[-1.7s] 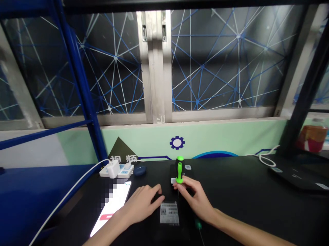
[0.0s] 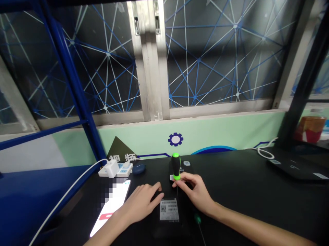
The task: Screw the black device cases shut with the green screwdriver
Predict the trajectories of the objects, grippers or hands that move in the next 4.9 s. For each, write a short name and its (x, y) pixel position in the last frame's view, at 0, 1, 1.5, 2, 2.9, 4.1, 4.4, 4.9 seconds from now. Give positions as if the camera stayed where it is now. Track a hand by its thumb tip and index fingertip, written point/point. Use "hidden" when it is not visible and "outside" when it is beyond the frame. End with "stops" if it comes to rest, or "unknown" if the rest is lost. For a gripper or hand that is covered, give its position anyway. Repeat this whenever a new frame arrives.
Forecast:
bright green and black screwdriver: (176, 174) (194, 171) (195, 171) (205, 162) (207, 161) (206, 189) stops
left hand: (163, 194)/(161, 194) (167, 201)/(173, 194) (166, 204)/(162, 194) (168, 226)/(163, 191) (169, 221)/(157, 198) (164, 195)/(159, 195) (164, 197)/(161, 196) (164, 198)/(159, 197)
right hand: (176, 181)/(174, 185) (186, 171)/(184, 177) (187, 170)/(188, 181) (197, 159)/(197, 168) (198, 156)/(200, 165) (199, 179)/(199, 172) (198, 169)/(200, 169) (186, 196)/(184, 196)

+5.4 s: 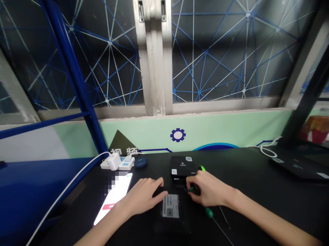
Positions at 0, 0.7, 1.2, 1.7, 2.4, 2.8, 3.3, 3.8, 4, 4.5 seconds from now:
dark green and black screwdriver: (208, 211) (199, 178) (194, 168) (191, 169) (192, 171) (192, 171) (193, 167) (192, 167) (191, 169) (190, 169)
left hand: (166, 191)/(162, 191) (167, 192)/(162, 191) (166, 191)/(162, 189) (167, 191)/(162, 190) (167, 191)/(162, 190) (170, 200)/(163, 189) (170, 212)/(164, 191) stops
right hand: (193, 193)/(191, 192) (198, 154)/(192, 160) (204, 152)/(197, 153) (200, 156)/(194, 155) (199, 156)/(194, 156) (199, 155)/(192, 154) (203, 152)/(196, 151) (202, 154)/(196, 152) (199, 155)/(194, 155) (197, 156)/(192, 154)

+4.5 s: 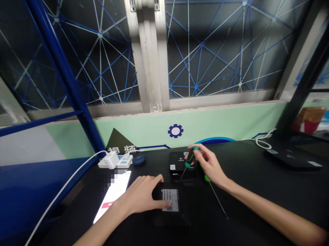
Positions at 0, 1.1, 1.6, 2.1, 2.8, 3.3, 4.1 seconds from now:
dark green and black screwdriver: (188, 164) (176, 160) (175, 159) (176, 160) (175, 160) (177, 161) (181, 163)
left hand: (169, 205)/(162, 187) (171, 210)/(165, 178) (168, 234)/(167, 179) (170, 233)/(169, 180) (170, 231)/(171, 180) (169, 231)/(168, 178) (166, 233)/(169, 182)
right hand: (194, 150)/(189, 149) (177, 144)/(176, 147) (174, 143)/(177, 146) (167, 140)/(177, 148) (173, 138)/(173, 147) (173, 138)/(177, 148) (178, 140)/(182, 146)

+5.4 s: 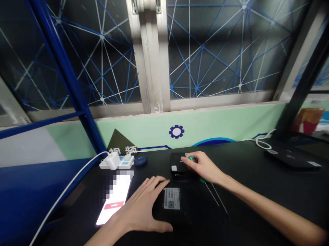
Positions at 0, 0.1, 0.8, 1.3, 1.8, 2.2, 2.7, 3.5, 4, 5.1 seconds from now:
dark green and black screwdriver: (203, 180) (203, 186) (205, 205) (204, 223) stops
black case cover with white label: (173, 201) (173, 201) (173, 201) (173, 201) (175, 200) (175, 194) (176, 165) stops
left hand: (170, 233)/(171, 181) (167, 230)/(170, 181) (166, 228)/(167, 180) (166, 227)/(166, 182) (166, 209)/(165, 179) (151, 187)/(148, 196) (157, 187)/(150, 199) (158, 188)/(149, 199) (158, 189)/(149, 199) (159, 193)/(154, 199)
right hand: (183, 158)/(191, 168) (184, 164)/(192, 172) (184, 177)/(192, 187) (182, 206)/(177, 184) (185, 226)/(182, 194) (187, 216)/(187, 188) (181, 179)/(189, 165) (180, 178)/(190, 168) (183, 180)/(185, 181) (184, 200)/(185, 201)

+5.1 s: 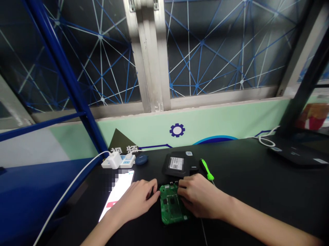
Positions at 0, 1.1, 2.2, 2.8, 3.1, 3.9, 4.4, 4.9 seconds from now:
green circuit board: (174, 203) (173, 208) (194, 155) (177, 186) (173, 211) (172, 210) (173, 208) (173, 205)
left hand: (159, 191)/(154, 197) (151, 187)/(152, 193) (153, 201)/(152, 214) (154, 201)/(152, 214) (154, 201)/(146, 213) (154, 199)/(150, 213) (158, 195)/(152, 210) (158, 196)/(152, 207)
right hand: (184, 198)/(186, 200) (187, 199)/(184, 201) (193, 159)/(205, 162) (185, 182)/(197, 187) (192, 204)/(191, 205) (186, 198)/(187, 204) (187, 197)/(186, 202) (187, 196)/(187, 201)

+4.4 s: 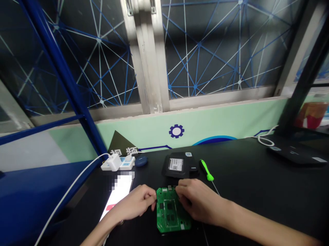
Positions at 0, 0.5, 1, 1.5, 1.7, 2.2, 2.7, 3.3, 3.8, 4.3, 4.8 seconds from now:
left hand: (158, 197)/(152, 212) (158, 198)/(152, 210) (160, 199)/(150, 209) (157, 202)/(148, 208) (157, 202)/(149, 210) (160, 199)/(150, 212) (161, 193)/(153, 208) (160, 191)/(155, 207) (160, 191)/(153, 205) stops
right hand: (187, 199)/(186, 204) (187, 197)/(187, 203) (189, 198)/(189, 201) (190, 200)/(189, 203) (188, 198)/(189, 201) (189, 197)/(189, 200) (189, 198)/(189, 202) (188, 196)/(188, 201) (186, 196)/(187, 200) (181, 179)/(177, 162) (176, 179)/(174, 160)

